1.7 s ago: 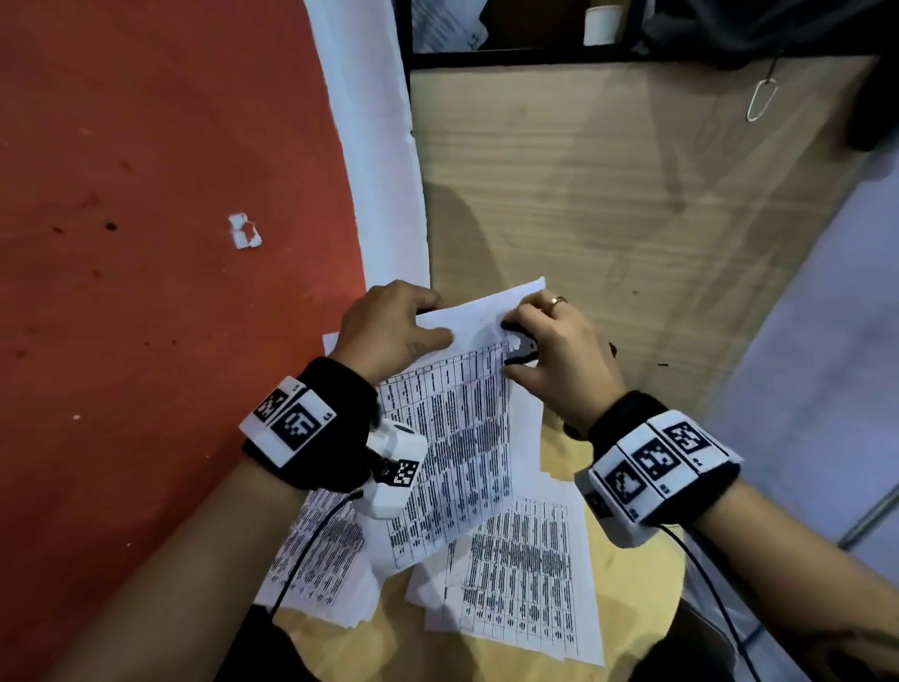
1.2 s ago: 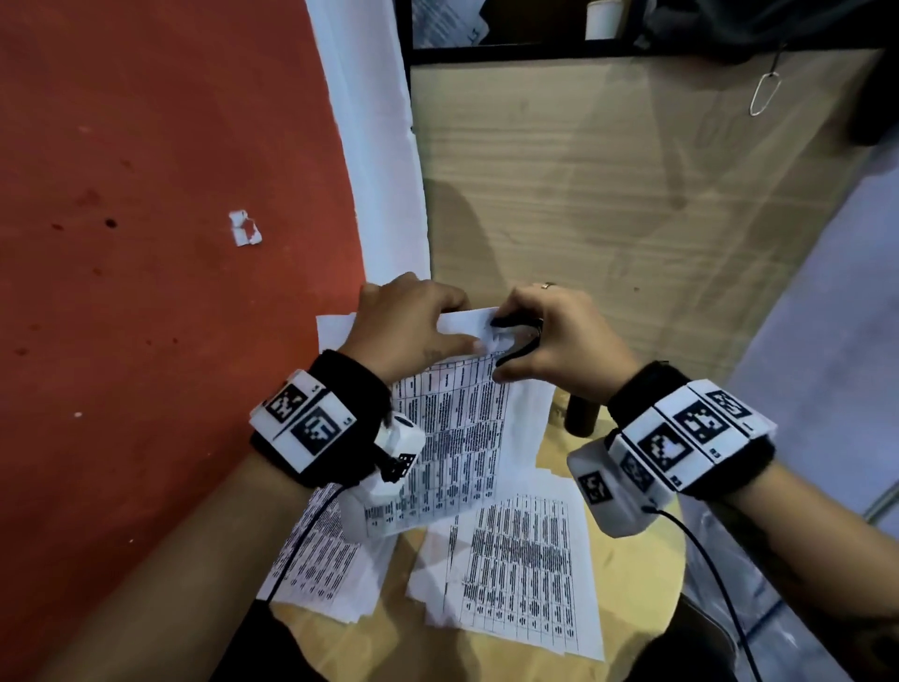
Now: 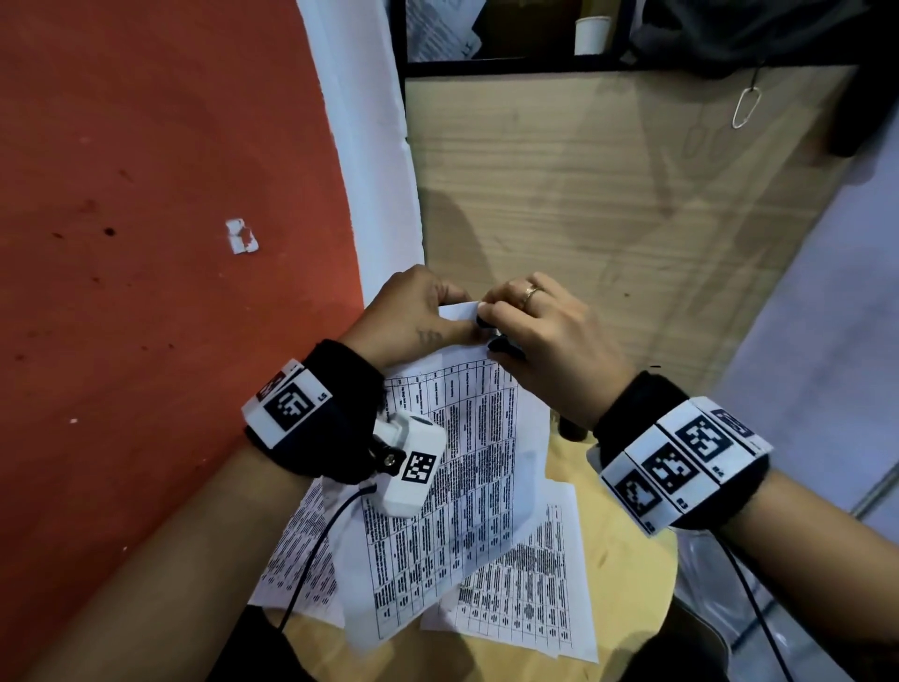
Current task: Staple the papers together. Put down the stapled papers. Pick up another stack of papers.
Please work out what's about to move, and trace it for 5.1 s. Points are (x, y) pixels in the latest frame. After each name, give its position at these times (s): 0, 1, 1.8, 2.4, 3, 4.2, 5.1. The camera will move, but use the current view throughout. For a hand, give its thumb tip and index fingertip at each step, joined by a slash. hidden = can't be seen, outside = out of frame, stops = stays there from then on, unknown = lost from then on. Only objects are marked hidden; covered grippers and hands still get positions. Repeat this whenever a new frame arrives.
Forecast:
black staple remover: (497, 337) (518, 322) (551, 367) (534, 360) (521, 432) (537, 571) (533, 572)
set of printed sheets: (449, 471) (459, 466) (427, 419) (442, 402) (372, 414) (325, 526) (325, 526)
set of printed sheets: (525, 579) (525, 579) (525, 579) (525, 579) (525, 579) (525, 579) (514, 448)
left hand: (502, 328)/(463, 337) (484, 324)/(476, 325) (459, 298)/(450, 308) (430, 318)/(402, 310) (340, 385)/(312, 407) (461, 494)/(433, 481) (459, 513)/(436, 513)
right hand: (495, 345)/(490, 324) (484, 337)/(498, 310) (512, 387)/(532, 356) (522, 396)/(513, 350) (514, 432)/(516, 422) (531, 539)/(538, 564) (526, 543)/(535, 567)

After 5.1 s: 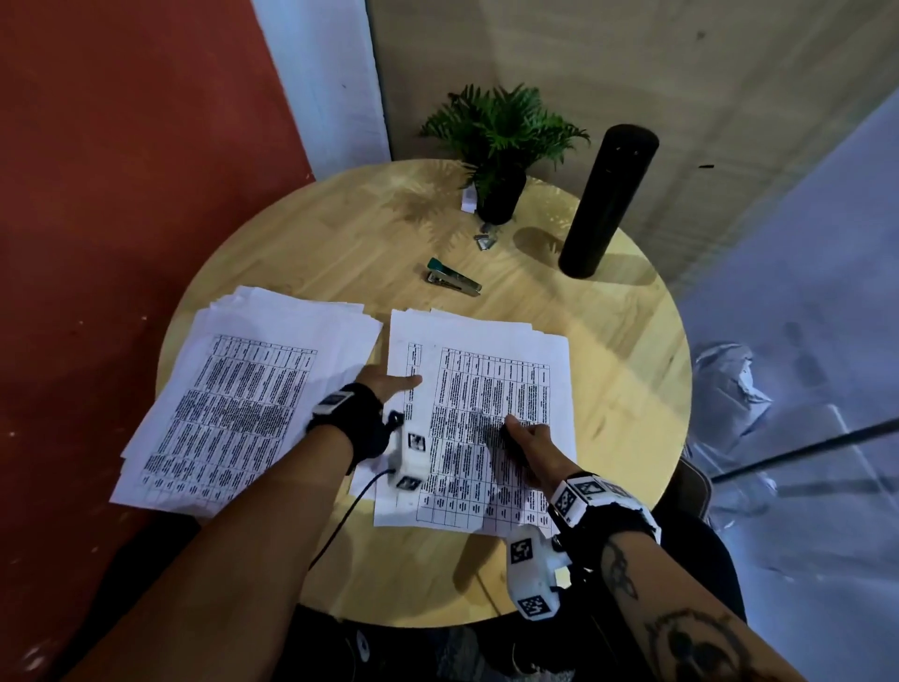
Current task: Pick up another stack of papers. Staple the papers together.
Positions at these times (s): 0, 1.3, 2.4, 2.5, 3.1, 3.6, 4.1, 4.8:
black staple remover: (513, 443) (613, 216) hidden hidden hidden hidden hidden hidden
set of printed sheets: (478, 425) (463, 300) (463, 255) (447, 278) (506, 515) (448, 499) (460, 460) (420, 375)
left hand: (425, 378)/(399, 374) (381, 293)/(376, 252) unknown
right hand: (507, 414)/(515, 434) (546, 293)/(563, 204) unknown

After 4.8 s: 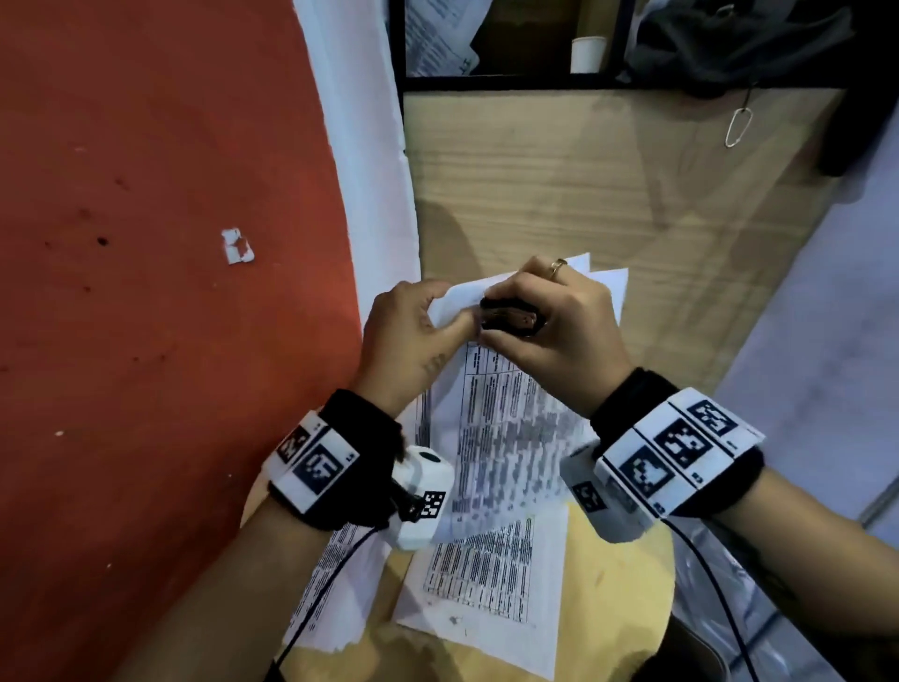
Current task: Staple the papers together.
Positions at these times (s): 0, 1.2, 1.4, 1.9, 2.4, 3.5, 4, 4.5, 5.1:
black staple remover: (513, 318) (520, 345) (521, 337) (497, 332) (495, 328) (499, 333) (516, 320) (516, 331) (527, 389)
set of printed sheets: (503, 419) (472, 422) (483, 410) (493, 447) (478, 443) (465, 454) (486, 446) (467, 427) (442, 422)
left hand: (481, 300)/(475, 308) (472, 316)/(456, 294) (478, 312)/(461, 310) (486, 317)/(476, 318) (482, 322)/(474, 322) (492, 330)/(470, 329) (476, 320)/(477, 325) (467, 312)/(457, 317) (416, 328)/(417, 324)
right hand: (480, 329)/(488, 300) (494, 385)/(491, 331) (491, 371)/(494, 319) (484, 343)/(475, 305) (475, 344)/(478, 302) (474, 339)/(483, 316) (470, 340)/(485, 299) (490, 339)/(502, 321) (506, 423)/(501, 380)

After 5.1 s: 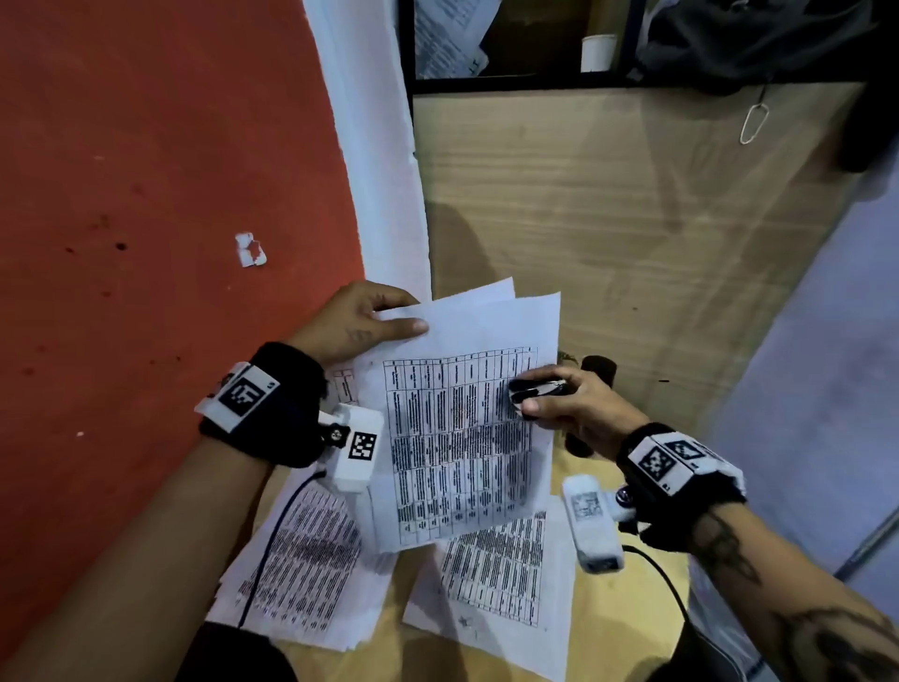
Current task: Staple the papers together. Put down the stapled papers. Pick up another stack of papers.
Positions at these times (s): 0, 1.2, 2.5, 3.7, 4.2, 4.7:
black staple remover: (537, 392) (537, 554) (532, 584) (529, 412) (526, 385) (540, 372)
set of printed sheets: (452, 425) (375, 468) (325, 561) stops
set of printed sheets: (494, 579) (494, 579) (499, 557) (480, 453) (478, 426) (473, 440)
left hand: (426, 332)/(426, 327) (291, 476)/(286, 459) (470, 515)/(445, 512) (460, 464)/(442, 446) (493, 362)/(480, 339) (507, 353)/(509, 335)
right hand: (516, 426)/(511, 383) (528, 538)/(533, 560) (527, 569)/(539, 584) (514, 435)/(513, 412) (502, 423)/(496, 379) (512, 413)/(504, 368)

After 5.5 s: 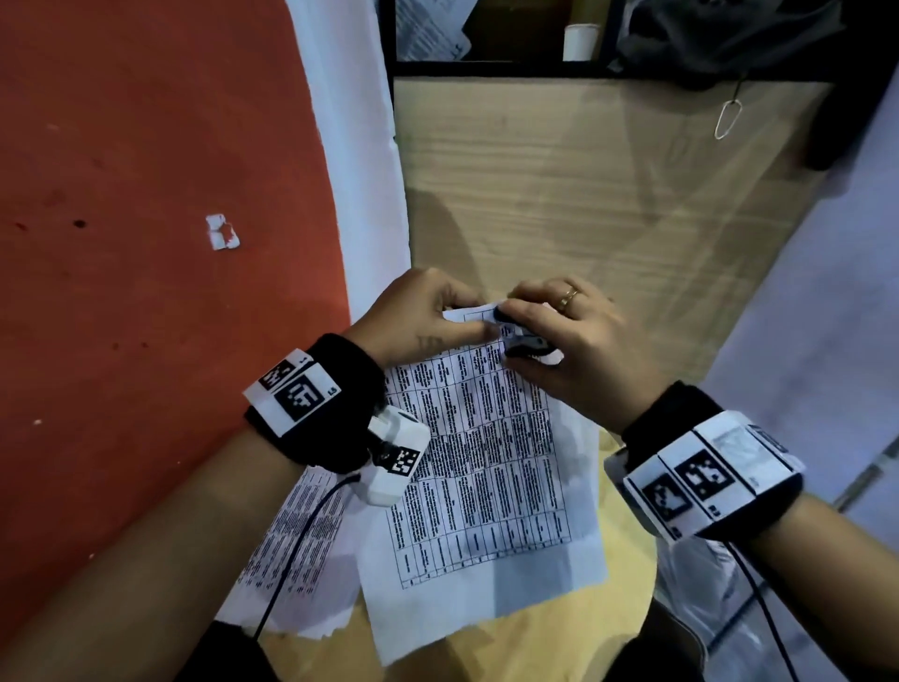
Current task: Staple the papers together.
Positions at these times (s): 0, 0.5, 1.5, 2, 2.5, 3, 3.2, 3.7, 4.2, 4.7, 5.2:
black staple remover: (523, 336) (515, 331) (505, 327) (525, 311) (519, 344) (484, 349) (494, 339) (478, 336) (470, 336) (461, 332) (488, 317)
set of printed sheets: (475, 471) (480, 472) (493, 464) (485, 435) (434, 406) (432, 417) (437, 420) (454, 411) (465, 429) (459, 435) (459, 403)
left hand: (508, 329)/(499, 330) (509, 320)/(494, 330) (502, 332)/(499, 329) (500, 307)/(490, 314) (447, 312)/(440, 315) (457, 344)/(451, 331) (444, 347)/(433, 335) (459, 333)/(437, 339) (465, 325)/(444, 337) (455, 341)/(440, 343) (468, 319)/(461, 314)
right hand: (511, 353)/(506, 307) (501, 342)/(500, 308) (493, 332)/(499, 317) (489, 324)/(505, 294) (486, 356)/(502, 335) (460, 387)/(462, 344) (461, 375)/(468, 335) (459, 364)/(464, 319) (464, 351)/(459, 318) (455, 333)/(460, 322) (457, 330)/(469, 303)

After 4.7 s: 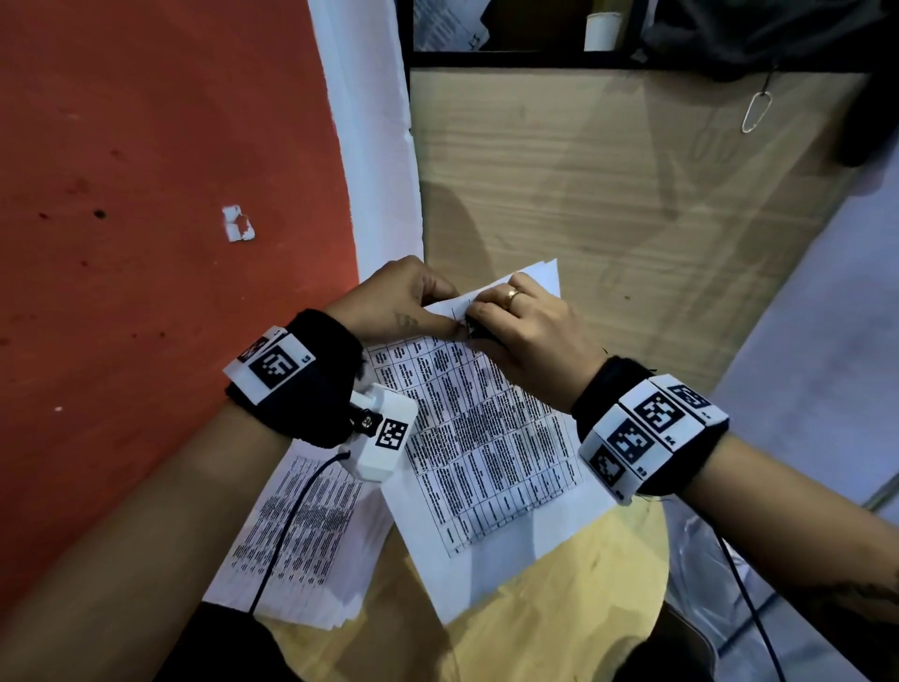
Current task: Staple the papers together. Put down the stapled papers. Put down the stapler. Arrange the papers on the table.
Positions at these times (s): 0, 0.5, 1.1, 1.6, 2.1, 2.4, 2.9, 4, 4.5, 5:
black staple remover: (479, 329) (507, 314) (536, 339) (530, 363) (545, 335) (541, 353) (555, 526) hidden (502, 485) (502, 485)
set of printed sheets: (475, 433) (476, 401) (452, 381) (459, 386) (468, 364) (442, 382) (308, 486) (303, 510) stops
left hand: (473, 338)/(458, 340) (487, 316)/(479, 311) (455, 299)/(442, 299) (466, 317)/(446, 322) (407, 337)/(403, 324) (393, 350)/(385, 328) (280, 444)/(277, 431) (348, 568)/(336, 518) (352, 571)/(335, 524) (528, 590)/(519, 540)
right hand: (473, 329)/(478, 318) (475, 327)/(488, 299) (503, 351)/(518, 330) (515, 375)/(522, 350) (558, 345)/(545, 318) (543, 356)/(539, 339) (545, 512)/(555, 509) (494, 475)/(502, 465) (552, 470)/(560, 471) (775, 598)/(778, 604)

